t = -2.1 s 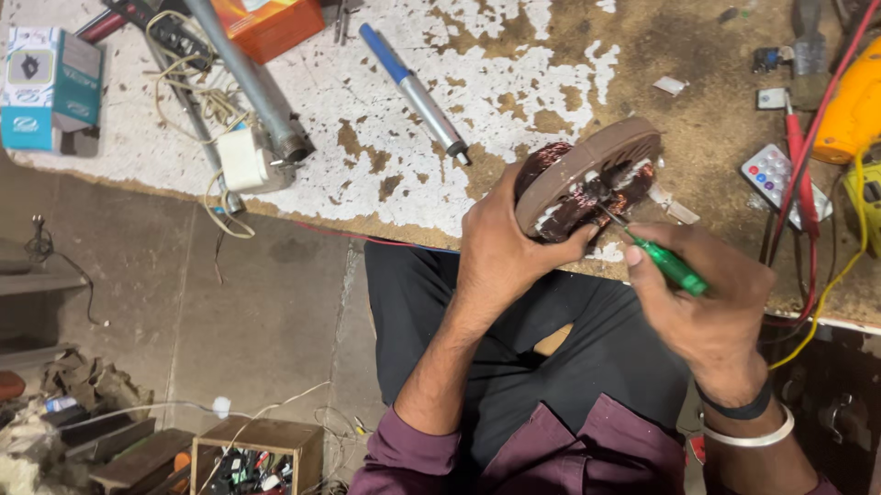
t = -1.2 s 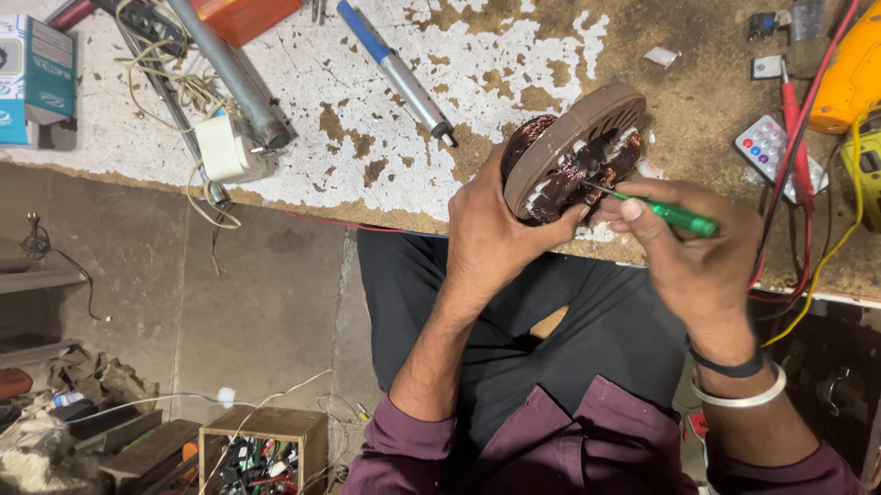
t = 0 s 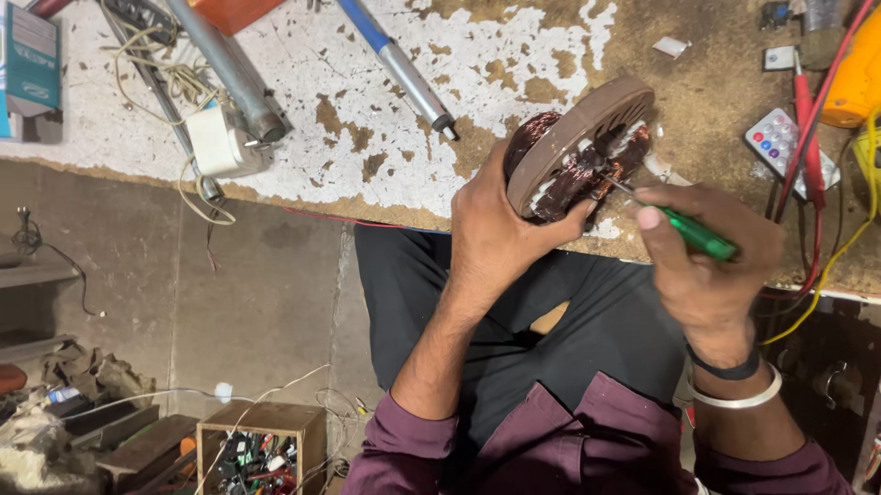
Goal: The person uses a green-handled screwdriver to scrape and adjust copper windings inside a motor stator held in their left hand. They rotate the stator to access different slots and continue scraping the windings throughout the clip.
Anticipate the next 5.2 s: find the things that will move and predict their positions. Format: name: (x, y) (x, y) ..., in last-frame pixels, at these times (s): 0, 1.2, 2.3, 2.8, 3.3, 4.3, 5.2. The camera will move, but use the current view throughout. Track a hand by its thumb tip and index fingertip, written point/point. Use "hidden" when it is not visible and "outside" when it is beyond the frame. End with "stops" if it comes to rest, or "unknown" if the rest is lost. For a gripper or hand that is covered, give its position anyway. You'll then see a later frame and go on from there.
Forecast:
green-handled screwdriver: (672, 220) (654, 212) (657, 213) (647, 215) (655, 215) (666, 221) (645, 210)
right hand: (648, 202)/(649, 195) (623, 191)/(631, 189) (631, 204)/(637, 184) (624, 200)/(630, 186) (619, 197)/(623, 192) (640, 205)/(648, 196) (613, 188)/(624, 182)

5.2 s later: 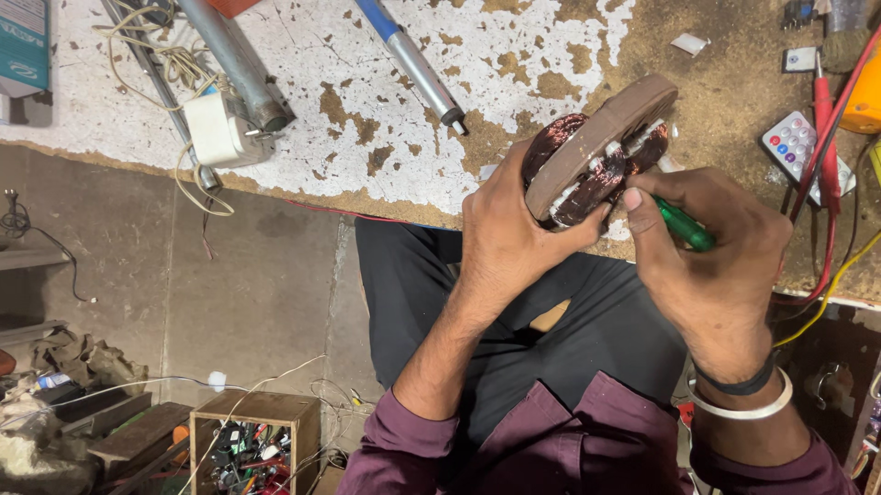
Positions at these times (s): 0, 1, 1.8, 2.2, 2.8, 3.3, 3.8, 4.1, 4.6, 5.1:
green-handled screwdriver: (666, 214) (695, 215) (714, 188) (714, 202) (674, 220) (658, 227) (681, 224) (680, 220) (667, 229) (677, 220)
right hand: (634, 191)/(645, 185) (681, 205)/(690, 197) (700, 188)/(726, 177) (693, 199)/(701, 192) (655, 205)/(666, 202) (649, 212)/(658, 209) (664, 217)/(675, 205) (657, 208)/(667, 204) (649, 215)/(654, 209) (656, 203)/(661, 194)

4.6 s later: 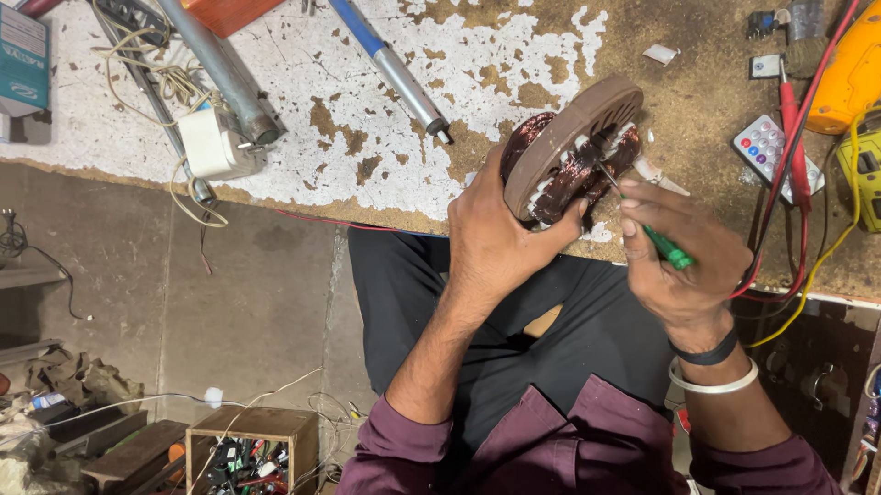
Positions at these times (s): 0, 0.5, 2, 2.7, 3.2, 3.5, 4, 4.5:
green-handled screwdriver: (644, 224) (651, 214) (662, 224) (672, 199) (653, 212) (638, 215) (702, 201) (656, 232)
right hand: (627, 211)/(631, 206) (631, 199)/(635, 190) (639, 205)/(648, 197) (643, 190)/(647, 183) (627, 197)/(636, 191) (615, 195)/(623, 189) (693, 198)/(697, 184) (629, 213)/(642, 206)

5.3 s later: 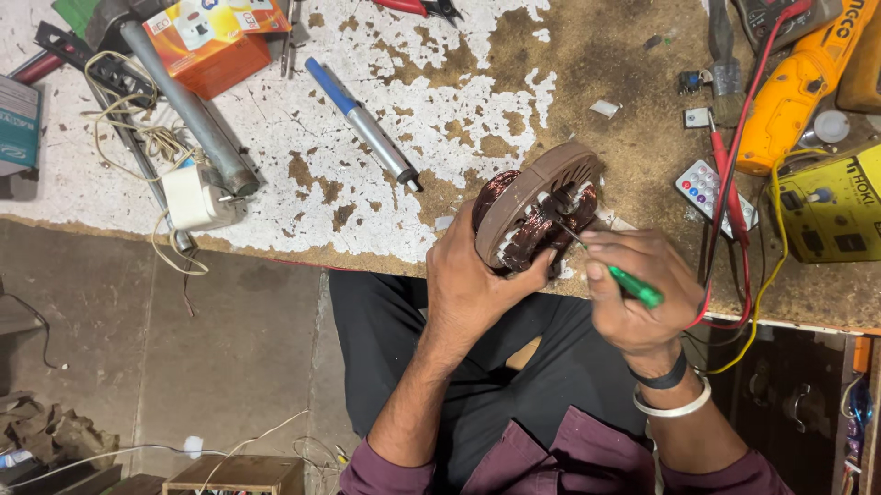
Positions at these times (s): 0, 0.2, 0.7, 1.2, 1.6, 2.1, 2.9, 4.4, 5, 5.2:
green-handled screwdriver: (610, 267) (604, 260) (600, 267) (597, 263) (605, 268) (597, 289) (618, 270) (582, 302) (624, 314) (688, 226)
right hand: (588, 252)/(595, 247) (585, 249)/(594, 243) (574, 247)/(583, 243) (574, 249)/(577, 244) (581, 261)/(586, 245) (576, 256)/(579, 246) (594, 254)/(608, 247) (552, 284)/(563, 272) (599, 283)/(615, 281) (655, 227)/(671, 226)

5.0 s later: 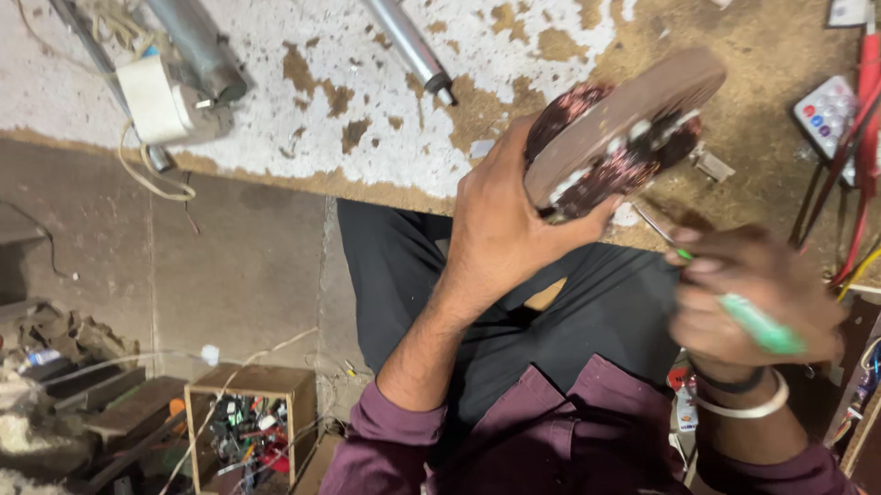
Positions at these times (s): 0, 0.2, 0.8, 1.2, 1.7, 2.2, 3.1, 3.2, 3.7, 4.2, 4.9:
motor stator with copper windings: (619, 135) (619, 135) (615, 133) (618, 134) (631, 163) (639, 147) (651, 140) (657, 124) (666, 121) (650, 133) (647, 144)
green-handled screwdriver: (713, 282) (808, 166) (718, 90) (705, 110) (833, 96) (736, 144) (760, 56) hidden hidden hidden hidden
left hand: (611, 207)/(563, 116) (608, 204)/(561, 111) (616, 207)/(564, 116) (614, 207)/(566, 116) (582, 161)/(537, 97) (534, 127)/(551, 106) (573, 149)/(546, 105) (574, 139)/(558, 81) (577, 127)/(567, 94) (567, 128)/(562, 86) (566, 136)/(567, 98)
right hand: (682, 240)/(702, 238) (761, 167)/(780, 165) (692, 175)/(712, 164) (700, 133)/(719, 102) (804, 122)/(817, 103) (719, 154)/(711, 127) (711, 113)/(735, 92) (702, 122)/(736, 109) (618, 112)/(650, 68) (637, 122)/(634, 65) (619, 166)/(630, 124)

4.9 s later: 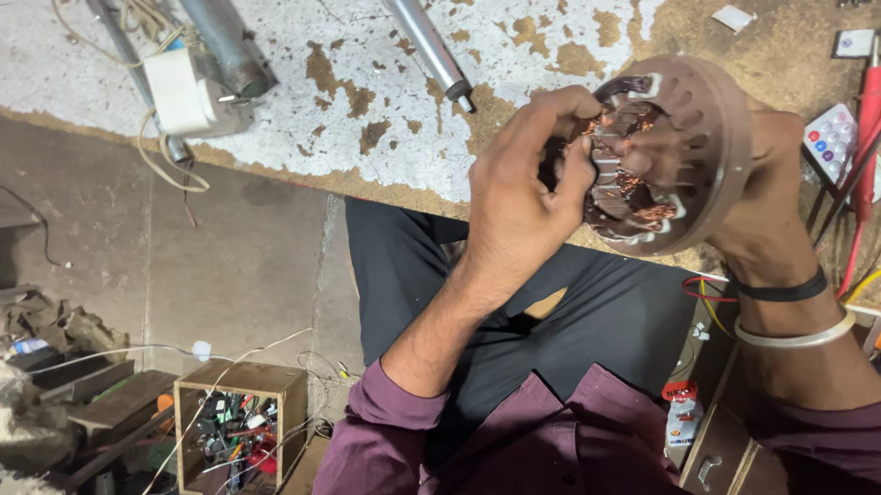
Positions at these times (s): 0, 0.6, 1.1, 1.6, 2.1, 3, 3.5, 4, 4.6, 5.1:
motor stator with copper windings: (661, 155) (650, 148) (655, 145) (655, 150) (659, 145) (640, 123) (665, 135) (669, 129) (651, 149) (640, 140)
left hand: (581, 144)/(585, 107) (574, 146)/(576, 103) (581, 145)/(584, 115) (609, 153)/(593, 120) (602, 142)/(590, 121) (592, 139)/(566, 109) (617, 135)/(595, 111) (622, 175)/(621, 155) (584, 153)/(596, 121) (579, 150)/(593, 104)
right hand: (631, 176)/(644, 135) (662, 135)/(688, 125) (637, 129)/(655, 92) (633, 172)/(653, 137) (619, 116)/(649, 87) (645, 117)/(673, 82) (664, 158)/(727, 87) (670, 143)/(732, 77) (657, 160)/(722, 96) (650, 155)/(701, 94)

